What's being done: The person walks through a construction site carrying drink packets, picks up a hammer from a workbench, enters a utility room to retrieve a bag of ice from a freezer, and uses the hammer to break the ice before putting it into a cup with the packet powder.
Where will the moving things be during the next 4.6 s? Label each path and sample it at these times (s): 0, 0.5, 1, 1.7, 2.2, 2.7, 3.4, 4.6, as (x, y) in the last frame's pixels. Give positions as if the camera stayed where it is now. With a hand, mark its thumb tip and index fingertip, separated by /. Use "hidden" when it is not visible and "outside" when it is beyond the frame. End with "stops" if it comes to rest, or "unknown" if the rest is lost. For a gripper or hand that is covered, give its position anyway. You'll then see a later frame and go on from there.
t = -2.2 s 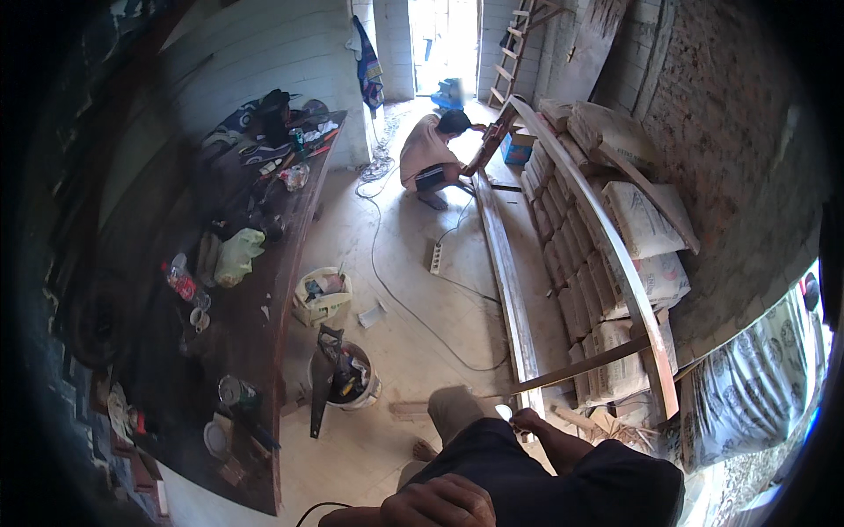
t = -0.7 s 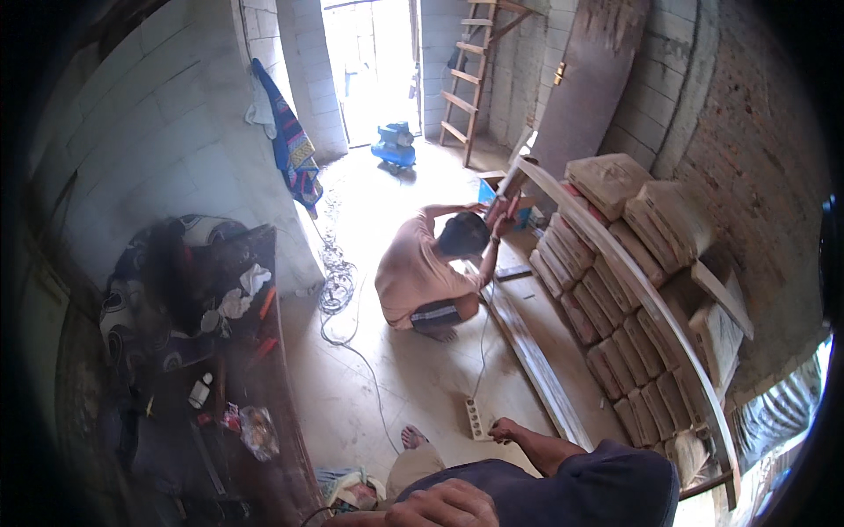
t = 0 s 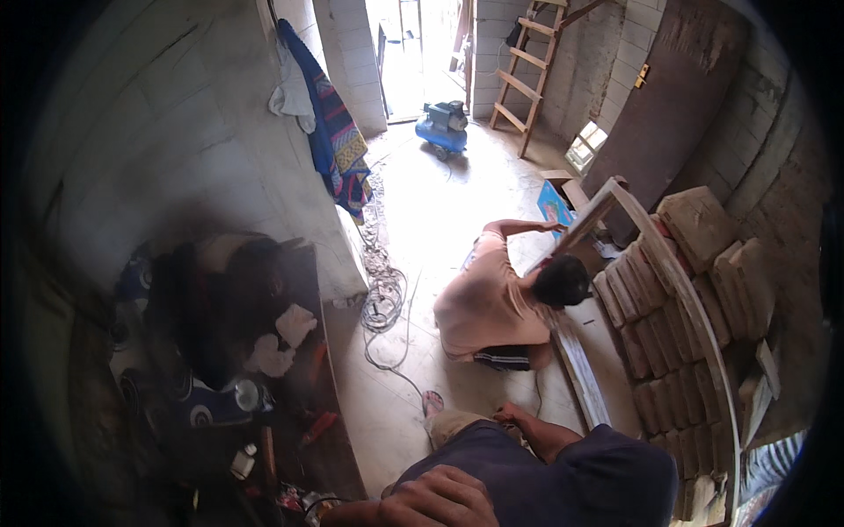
left hand: outside (304, 289)/(353, 320) (285, 145)/(310, 167) (360, 66)/(376, 78) (410, 39)/(421, 44) (429, 30)/(436, 30) (438, 11)/(441, 12) (387, 7)/(391, 7)
right hand: (493, 415)/(495, 414) (449, 345)/(449, 349) (421, 265)/(421, 272) (419, 187)/(419, 194) (440, 139)/(440, 145) (468, 136)/(468, 141) (467, 114)/(469, 118) (424, 108)/(426, 111)

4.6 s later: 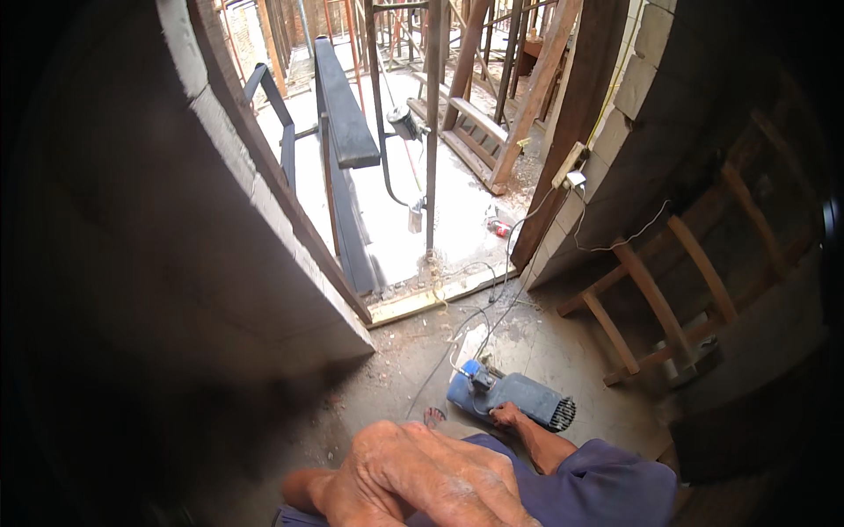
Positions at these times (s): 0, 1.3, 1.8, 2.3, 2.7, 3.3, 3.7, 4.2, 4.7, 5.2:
left hand: outside (386, 324)/(380, 333) (433, 275)/(426, 278) (477, 181)/(469, 182) (465, 172)/(458, 174) (433, 159)/(429, 165) (414, 136)/(414, 143) (394, 81)/(393, 86) (378, 64)/(378, 69) (362, 67)/(361, 71)
right hand: (489, 413)/(491, 414) (497, 299)/(492, 309) (507, 284)/(508, 294) (534, 272)/(531, 280) (529, 251)/(531, 260) (510, 181)/(515, 189) (480, 156)/(485, 163) (438, 101)/(440, 105) (421, 83)/(421, 87) (405, 58)/(405, 60)

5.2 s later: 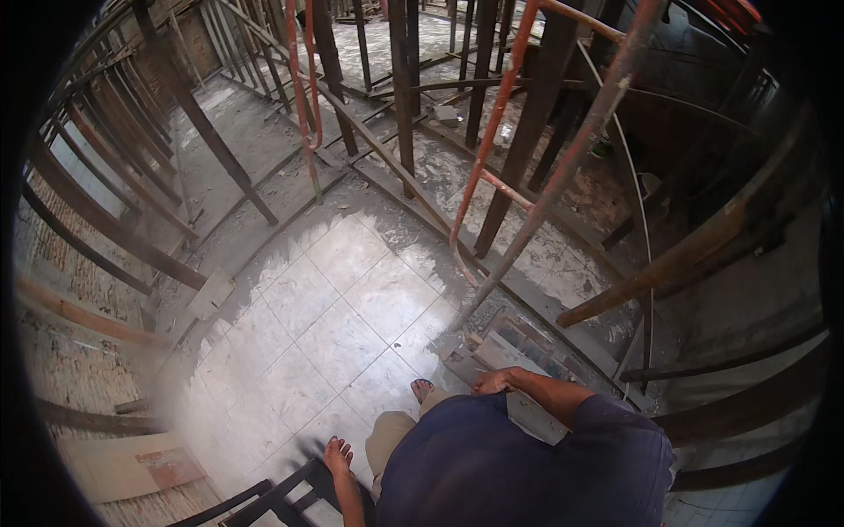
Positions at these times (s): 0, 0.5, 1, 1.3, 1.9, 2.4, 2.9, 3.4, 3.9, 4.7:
green NutriSari drink packet: hidden hidden hidden hidden (207, 178) (174, 148) (170, 136) (184, 123) (194, 98) (201, 72)
green NutriSari drink packet, creased: hidden hidden hidden hidden (207, 182) (169, 156) (164, 144) (176, 127) (188, 105) (193, 81)
left hand: (334, 439)/(335, 438) (290, 380)/(292, 379) (223, 261)/(226, 265) (231, 305)/(233, 307) (185, 258)/(187, 261) (161, 154)/(170, 153) (172, 147)/(175, 150) (182, 123)/(184, 125) (189, 101)/(190, 103) (198, 75)/(201, 76)
right hand: (474, 400)/(475, 404) (389, 332)/(385, 326) (303, 224)/(304, 225) (282, 202)/(282, 202) (213, 168)/(215, 168) (177, 149)/(180, 146) (164, 127)/(164, 123) (182, 119)/(185, 120) (192, 96)/(195, 98) (203, 69)/(204, 71)

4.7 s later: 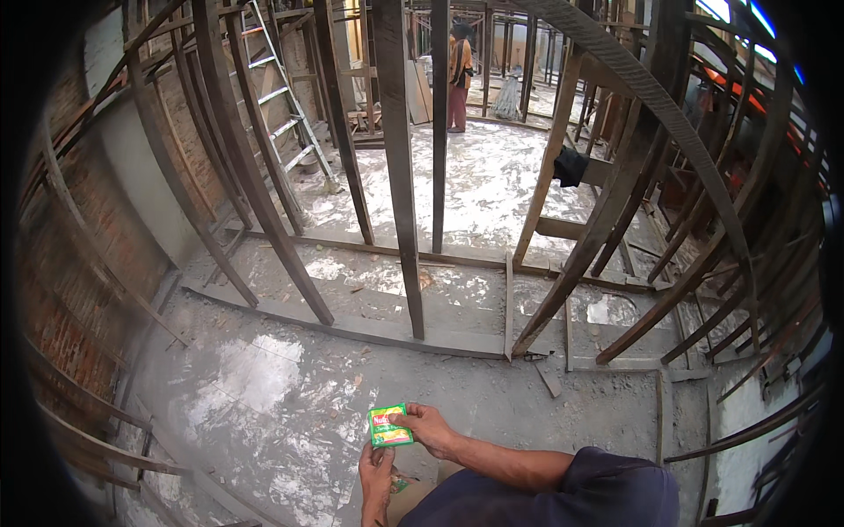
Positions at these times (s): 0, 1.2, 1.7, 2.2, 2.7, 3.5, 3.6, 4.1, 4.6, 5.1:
green NutriSari drink packet: (390, 426) (357, 180) (403, 188) (427, 155) (435, 97) (482, 52) (489, 57) (491, 27) (495, 14) (496, 13)
green NutriSari drink packet, creased: (397, 481) (318, 207) (364, 159) (362, 141) (385, 137) (466, 68) (478, 64) (493, 39) (499, 26) (498, 24)
left hand: (394, 447)/(383, 436) (304, 189)/(320, 195) (353, 144)/(364, 156) (360, 128)/(366, 137) (383, 126)/(387, 132) (470, 60)/(475, 66) (484, 59)/(486, 62) (491, 29)/(491, 31) (495, 15)/(495, 16) (497, 15)/(496, 15)
right hand: (392, 416)/(390, 414) (357, 177)/(360, 177) (406, 184)/(410, 186) (427, 152)/(429, 154) (436, 96)/(438, 97) (485, 51)/(486, 53) (491, 54)/(492, 56) (521, 73)/(522, 75) (537, 94)/(537, 97) (535, 95)/(535, 98)

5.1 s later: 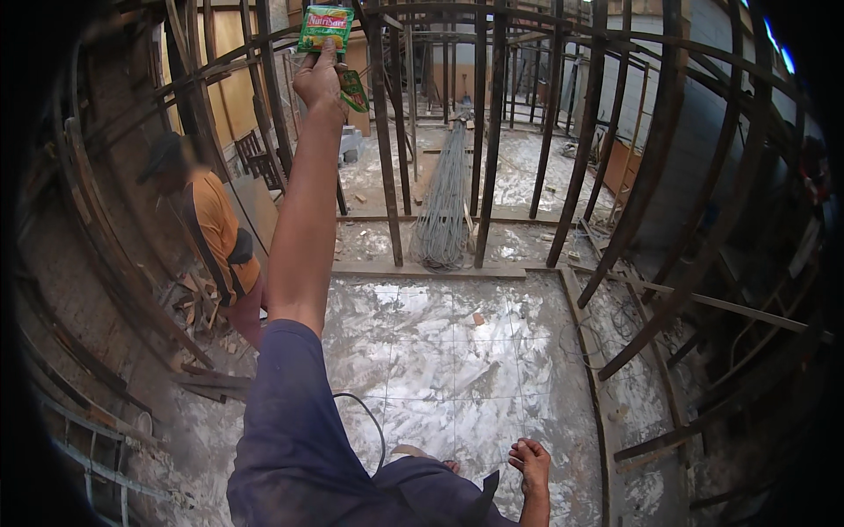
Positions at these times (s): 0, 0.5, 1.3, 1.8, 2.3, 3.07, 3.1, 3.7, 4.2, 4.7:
green NutriSari drink packet: (326, 29) (505, 260) (586, 416) (664, 473) (706, 450) (723, 399) (723, 395) (682, 331) (664, 292) (666, 268)
green NutriSari drink packet, creased: (352, 90) (471, 317) (597, 519) (681, 493) (715, 450) (724, 383) (723, 380) (680, 320) (662, 284) (666, 267)
left hand: (330, 41)/(331, 42) (495, 276)/(494, 274) (577, 414)/(576, 417) (677, 465)/(665, 473) (717, 445)/(715, 448) (724, 385)/(723, 388) (723, 380)/(721, 382) (677, 318)/(680, 323) (659, 281)/(662, 286) (664, 261)/(664, 266)
right hand: (521, 443)/(521, 443) (525, 426)/(525, 421) (596, 522)/(597, 518) (681, 495)/(683, 493) (719, 450)/(715, 448) (748, 395)/(744, 396) (748, 389)/(744, 391) (713, 308)/(709, 311) (710, 255)/(708, 257) (747, 255)/(747, 258)

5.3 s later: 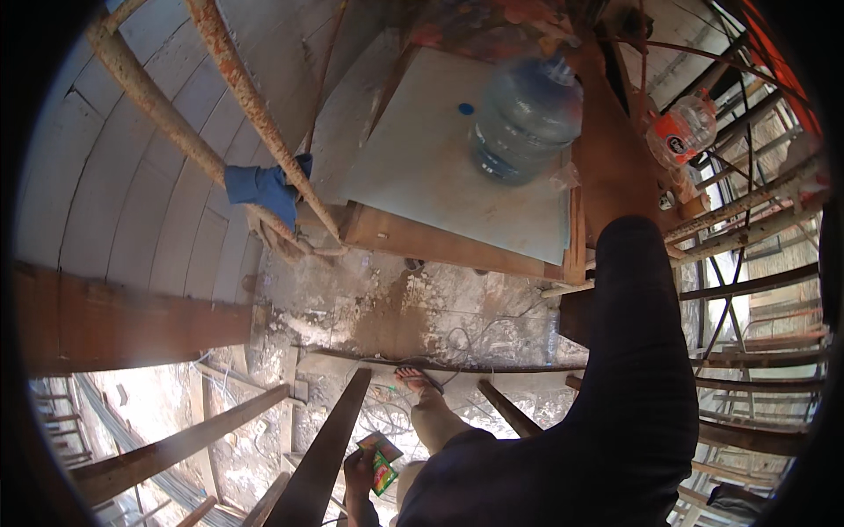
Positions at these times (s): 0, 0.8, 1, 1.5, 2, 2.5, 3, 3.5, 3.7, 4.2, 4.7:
green NutriSari drink packet: (382, 474) (374, 419) (368, 422) (382, 438) (363, 408) (380, 340) (381, 346) (404, 239) (399, 230) stops
green NutriSari drink packet, creased: (380, 447) (353, 364) (353, 371) (389, 232) (377, 221) (378, 314) (347, 350) (373, 406) (382, 440) (393, 491) outside
clear plastic cup: hidden (442, 366) (434, 376) (414, 272) (405, 266) (433, 354) (431, 365) (420, 277) (424, 283) (420, 408) (380, 508)
left hand: (370, 451)/(378, 457) (349, 381)/(365, 381) (343, 388)/(354, 378) (357, 415)/(373, 430) (348, 413)/(350, 404) (365, 351)/(368, 339) (365, 350)/(366, 343) (382, 409)/(379, 395) (392, 442)/(388, 431) (402, 493)/(364, 491) outside/(350, 525)
right hand: (557, 42)/(583, 28) (390, 331)/(388, 332) (376, 363)/(378, 358) (402, 235)/(404, 238) (393, 234)/(394, 230) (411, 326)/(403, 325) (398, 331)/(390, 333) (416, 241)/(419, 242) (422, 245)/(432, 249) (389, 396)/(393, 387) (349, 524)/(343, 517)

